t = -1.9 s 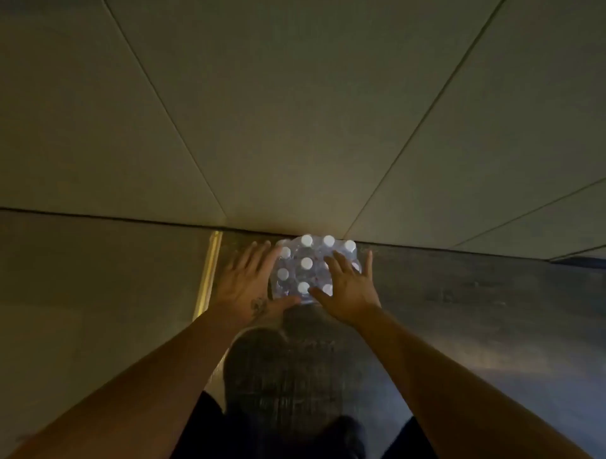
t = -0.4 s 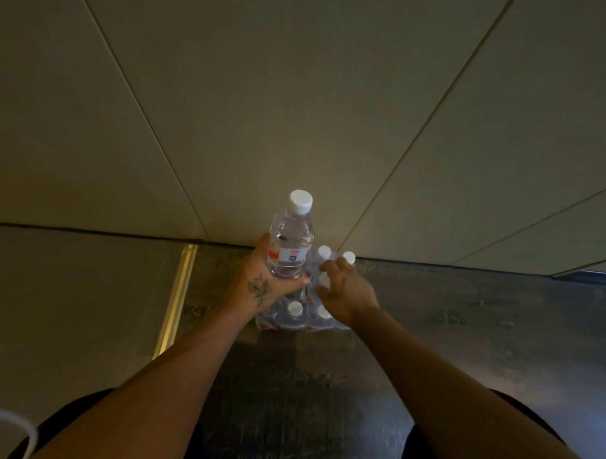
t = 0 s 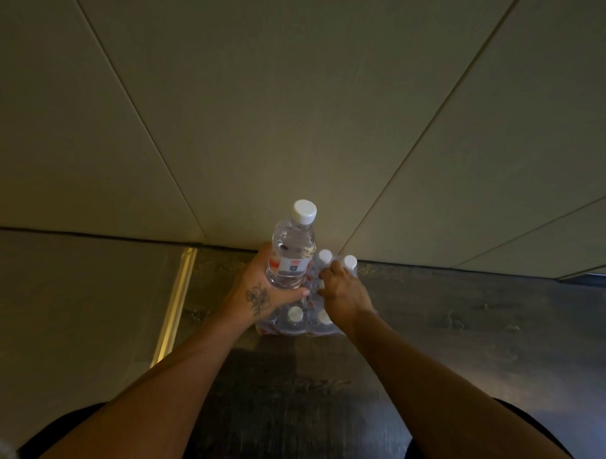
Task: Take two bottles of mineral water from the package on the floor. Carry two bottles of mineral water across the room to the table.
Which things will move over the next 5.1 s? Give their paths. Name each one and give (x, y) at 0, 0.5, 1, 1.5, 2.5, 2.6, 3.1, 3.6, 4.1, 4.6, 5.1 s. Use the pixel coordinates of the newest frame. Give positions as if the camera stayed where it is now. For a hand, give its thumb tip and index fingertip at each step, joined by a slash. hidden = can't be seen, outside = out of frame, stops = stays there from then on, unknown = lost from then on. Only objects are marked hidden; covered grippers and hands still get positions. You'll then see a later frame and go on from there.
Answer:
clear water bottle with white cap and red-white label: (292, 254) (286, 240) (306, 241) (302, 238) (280, 227) (278, 196) hidden hidden hidden hidden hidden
clear water bottle with white cap and red-white label: (332, 268) (344, 234) (342, 240) (337, 233) (408, 207) (553, 139) hidden hidden hidden hidden hidden
left hand: (310, 290)/(293, 249) (309, 282)/(292, 240) (334, 287)/(315, 240) (333, 284)/(310, 240) (333, 337)/(291, 251) (369, 410)/(309, 246) unknown
right hand: (321, 292)/(320, 270) (364, 206)/(365, 187) (345, 217)/(351, 198) (321, 246)/(337, 214) (375, 277)/(377, 234) (580, 266)/(473, 205) unknown

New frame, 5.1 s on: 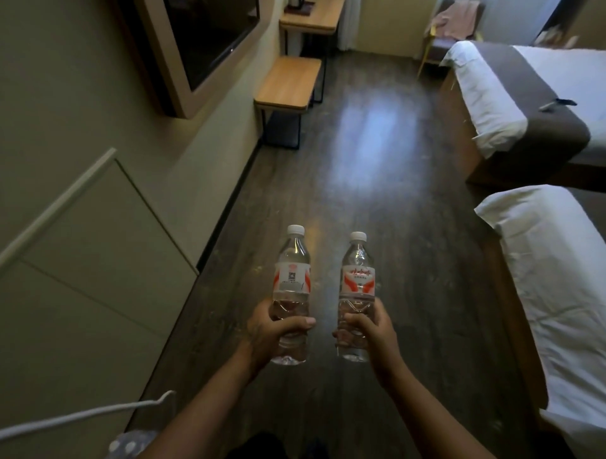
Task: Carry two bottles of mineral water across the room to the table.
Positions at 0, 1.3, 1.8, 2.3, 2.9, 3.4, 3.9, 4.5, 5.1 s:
clear water bottle with white cap and red-white label: (292, 293) (347, 106) (359, 69) (359, 40) (367, 18) (369, 7) outside outside outside
clear water bottle with white cap and red-white label: (356, 296) (380, 120) (388, 78) (383, 47) (387, 25) (388, 12) outside outside outside
left hand: (312, 323)/(303, 301) (357, 110)/(349, 116) (369, 72)/(360, 79) (366, 40)/(359, 49) (374, 17)/(367, 26) (375, 7)/(370, 14) outside outside outside
right hand: (345, 314)/(349, 297) (373, 121)/(375, 127) (382, 80)/(384, 84) (378, 48)/(381, 52) (385, 23)/(385, 32) (385, 12)/(386, 18) outside/(384, 2) outside outside

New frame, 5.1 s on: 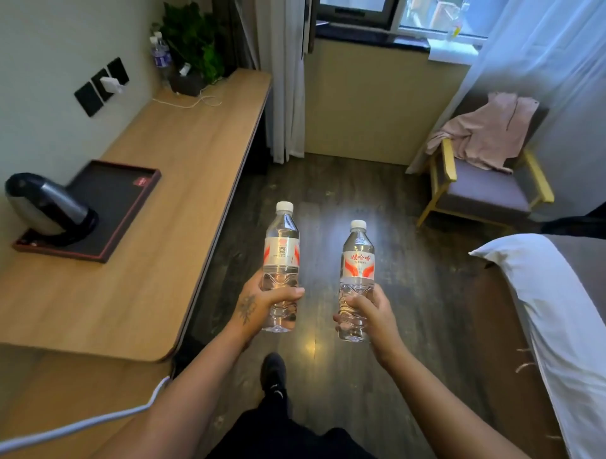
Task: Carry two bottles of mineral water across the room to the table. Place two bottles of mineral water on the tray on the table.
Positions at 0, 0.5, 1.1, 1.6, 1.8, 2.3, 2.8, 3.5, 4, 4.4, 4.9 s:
clear water bottle with white cap and red-white label: (281, 266) (284, 152) (307, 103) (292, 91) (263, 86) (151, 105) (105, 124) (95, 113) (62, 135) (61, 155) (70, 168)
clear water bottle with white cap and red-white label: (356, 280) (340, 172) (351, 113) (340, 90) (311, 81) (197, 91) (147, 104) (125, 103) (78, 120) (77, 142) (77, 147)
left hand: (300, 292)/(289, 272) (297, 162)/(288, 163) (320, 107)/(309, 112) (304, 96)/(295, 101) (276, 89)/(266, 96) (178, 109)/(164, 117) (135, 119)/(125, 133) (117, 107)/(103, 115) (94, 136)/(66, 137) (85, 154)/(59, 159) (92, 169)/(65, 169)
right hand: (348, 302)/(352, 289) (331, 183)/(336, 183) (346, 118)/(348, 121) (336, 90)/(337, 101) (307, 81)/(309, 94) (200, 102)/(198, 99) (158, 110)/(152, 115) (131, 108)/(127, 113) (94, 134)/(73, 122) (88, 154)/(68, 142) (89, 158)/(70, 146)

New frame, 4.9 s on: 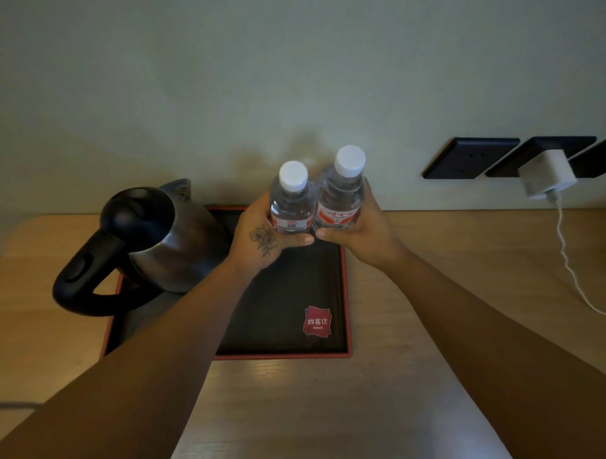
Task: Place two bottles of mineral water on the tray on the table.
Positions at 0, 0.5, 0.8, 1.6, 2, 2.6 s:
clear water bottle with white cap and red-white label: (339, 199) (335, 212) (335, 206) (332, 211) stops
left hand: (303, 242)/(290, 199) (301, 244)/(288, 202) (306, 245)/(291, 201) (284, 188)/(312, 172) (296, 183)/(289, 165) (294, 211)/(291, 174)
right hand: (319, 232)/(337, 184) (313, 241)/(330, 195) (311, 237)/(331, 191) (332, 193)/(334, 167) (334, 192)/(339, 169) (332, 191)/(336, 165)

